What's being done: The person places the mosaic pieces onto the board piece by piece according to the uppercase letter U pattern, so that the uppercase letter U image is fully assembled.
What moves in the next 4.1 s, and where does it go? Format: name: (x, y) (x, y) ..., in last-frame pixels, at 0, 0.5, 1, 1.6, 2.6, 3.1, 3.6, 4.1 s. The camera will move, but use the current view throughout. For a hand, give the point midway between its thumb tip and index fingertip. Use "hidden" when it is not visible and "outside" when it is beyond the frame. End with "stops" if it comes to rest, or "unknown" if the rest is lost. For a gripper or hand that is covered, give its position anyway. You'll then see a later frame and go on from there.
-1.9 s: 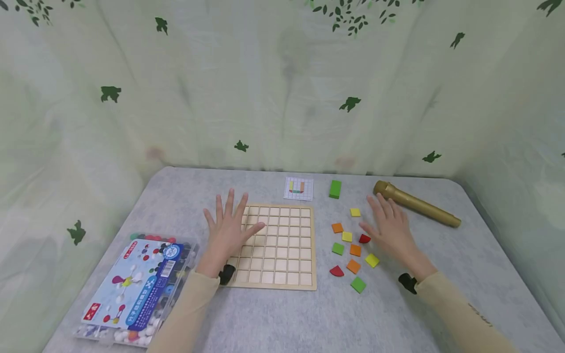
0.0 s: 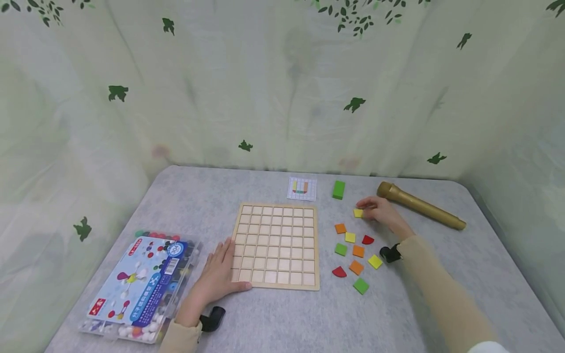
yellow square tile: (358, 213) (359, 213) (342, 211) (293, 215) (256, 219) stops
right hand: (351, 209) (351, 213) (333, 208) (285, 211) (249, 216) (249, 215) (279, 214) (325, 213)

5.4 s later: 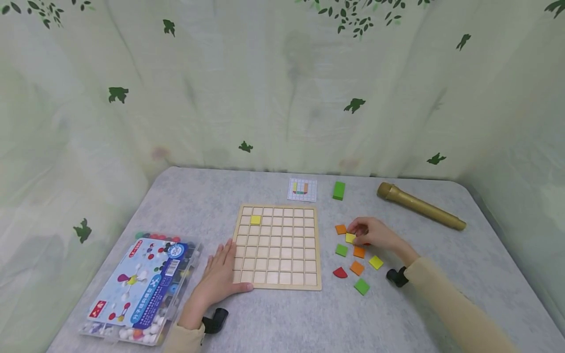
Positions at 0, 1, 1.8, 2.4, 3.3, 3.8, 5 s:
yellow square tile: (350, 237) (327, 233) (269, 227) (254, 229) stops
right hand: (342, 236) (318, 230) (261, 224) (246, 226) (247, 225) (279, 221) (359, 244)

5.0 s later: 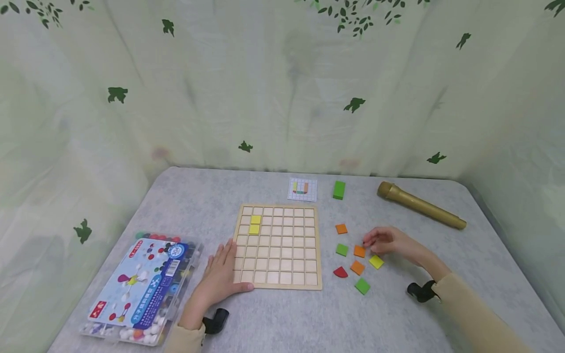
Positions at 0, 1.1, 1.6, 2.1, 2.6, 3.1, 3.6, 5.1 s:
yellow square tile: (376, 262) (377, 261) (367, 256) (331, 242) (297, 239) (268, 237) (253, 239) (253, 240)
right hand: (359, 244) (367, 258) (358, 251) (322, 239) (288, 236) (260, 235) (246, 236) (324, 223)

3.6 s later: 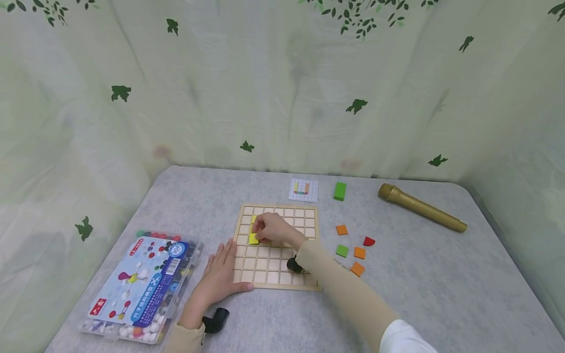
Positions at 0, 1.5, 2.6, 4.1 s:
right hand: (247, 236) (325, 223) (362, 234) (359, 239)

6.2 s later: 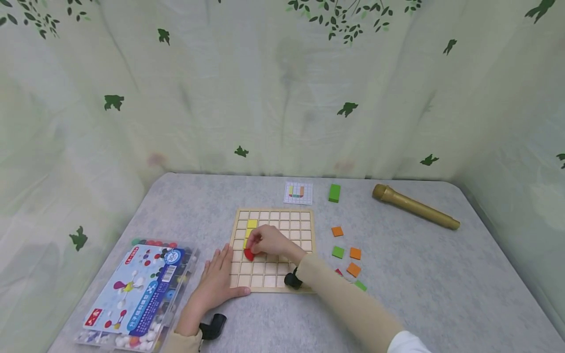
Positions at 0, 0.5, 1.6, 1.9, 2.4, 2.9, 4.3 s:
green square tile: (338, 252) (338, 252) (338, 252) (338, 252) (338, 252) (339, 253) (275, 253)
right hand: (243, 250) (242, 250) (319, 232) (332, 234) (330, 246) (328, 252) (267, 248)

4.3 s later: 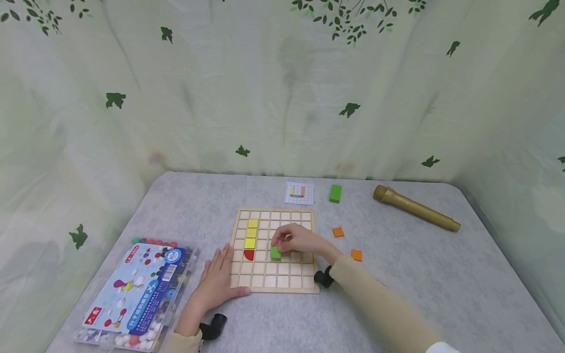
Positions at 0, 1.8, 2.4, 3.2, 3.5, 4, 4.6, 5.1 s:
green square tile: (276, 253) (260, 255) stops
green square tile: (360, 289) (360, 289) (360, 289) (359, 290) (360, 290) (354, 284) (310, 260) (285, 255)
right hand: (268, 248) (307, 240) (347, 258) (350, 286) (351, 287) (345, 278) (302, 256) (277, 250)

